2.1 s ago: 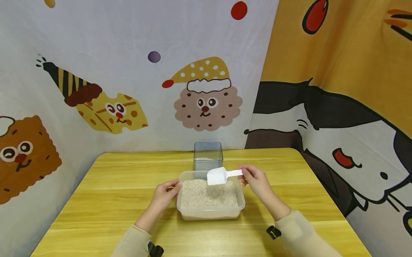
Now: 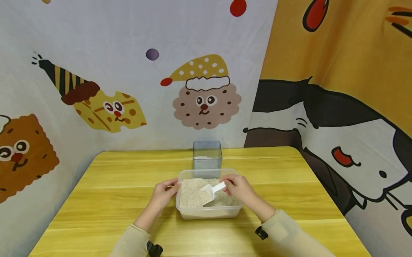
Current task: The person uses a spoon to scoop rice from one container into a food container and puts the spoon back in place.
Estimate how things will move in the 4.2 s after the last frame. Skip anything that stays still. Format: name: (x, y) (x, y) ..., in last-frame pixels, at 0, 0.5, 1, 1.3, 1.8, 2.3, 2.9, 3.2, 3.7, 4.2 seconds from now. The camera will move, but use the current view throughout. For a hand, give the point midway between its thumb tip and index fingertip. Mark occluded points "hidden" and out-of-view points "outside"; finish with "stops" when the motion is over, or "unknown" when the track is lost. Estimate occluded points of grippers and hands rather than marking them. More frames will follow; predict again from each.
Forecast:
white plastic scoop: (210, 192) (206, 191) (203, 191) (202, 190) (205, 185) (207, 182) (210, 177) (212, 174) (214, 161) (217, 152)
right hand: (223, 183) (221, 182) (219, 182) (218, 182) (225, 176) (228, 175) (233, 172) (235, 170) (238, 159) (240, 152)

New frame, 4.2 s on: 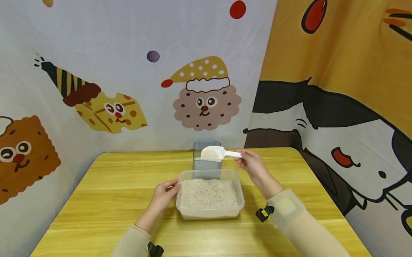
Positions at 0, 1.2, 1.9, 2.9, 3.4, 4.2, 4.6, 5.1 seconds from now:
white plastic scoop: (217, 153) (223, 146) (224, 145) (219, 145) (219, 148) (215, 175) (215, 181) (213, 185)
right hand: (240, 153) (245, 142) (240, 139) (239, 142) (242, 146) (233, 167) (228, 175) (224, 180)

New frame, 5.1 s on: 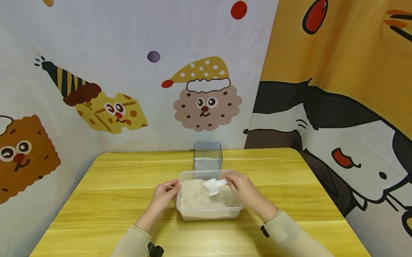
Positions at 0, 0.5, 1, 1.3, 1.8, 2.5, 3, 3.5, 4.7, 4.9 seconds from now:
white plastic scoop: (213, 186) (211, 189) (206, 191) (204, 192) (202, 192) (201, 189) (205, 184) (211, 179) (223, 152) (225, 149)
right hand: (224, 180) (224, 181) (221, 183) (219, 183) (216, 184) (220, 181) (225, 176) (232, 172) (246, 152) (247, 148)

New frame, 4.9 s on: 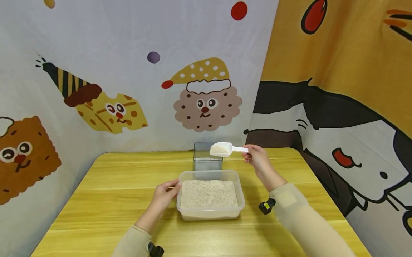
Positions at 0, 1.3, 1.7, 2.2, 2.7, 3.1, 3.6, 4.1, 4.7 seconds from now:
white plastic scoop: (225, 149) (223, 146) (221, 147) (220, 147) (220, 158) (222, 172) (228, 179) (231, 189) (221, 197)
right hand: (248, 148) (237, 139) (234, 142) (240, 143) (242, 152) (240, 163) (237, 176) (236, 180) (231, 186)

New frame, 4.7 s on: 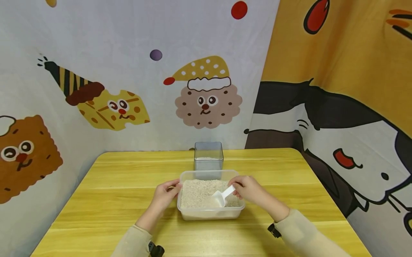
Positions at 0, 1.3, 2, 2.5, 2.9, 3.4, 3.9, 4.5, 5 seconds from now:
white plastic scoop: (221, 196) (206, 195) (210, 185) (214, 179) (215, 176) (216, 174) (222, 163) (228, 152) (230, 149)
right hand: (232, 186) (223, 186) (232, 178) (236, 175) (237, 173) (238, 171) (244, 162) (250, 149) (252, 144)

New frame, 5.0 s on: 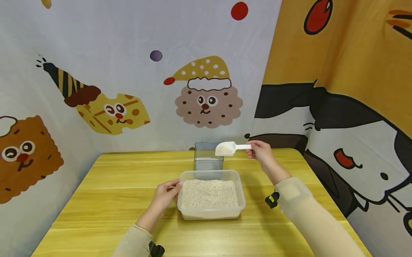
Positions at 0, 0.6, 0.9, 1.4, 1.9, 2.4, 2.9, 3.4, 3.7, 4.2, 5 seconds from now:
white plastic scoop: (229, 148) (229, 148) (227, 148) (223, 150) (222, 149) (222, 155) (221, 169) (221, 176) (223, 177) (228, 181) (221, 189)
right hand: (251, 144) (249, 142) (244, 141) (234, 147) (244, 145) (245, 153) (242, 162) (242, 167) (240, 168) (237, 173) (232, 181)

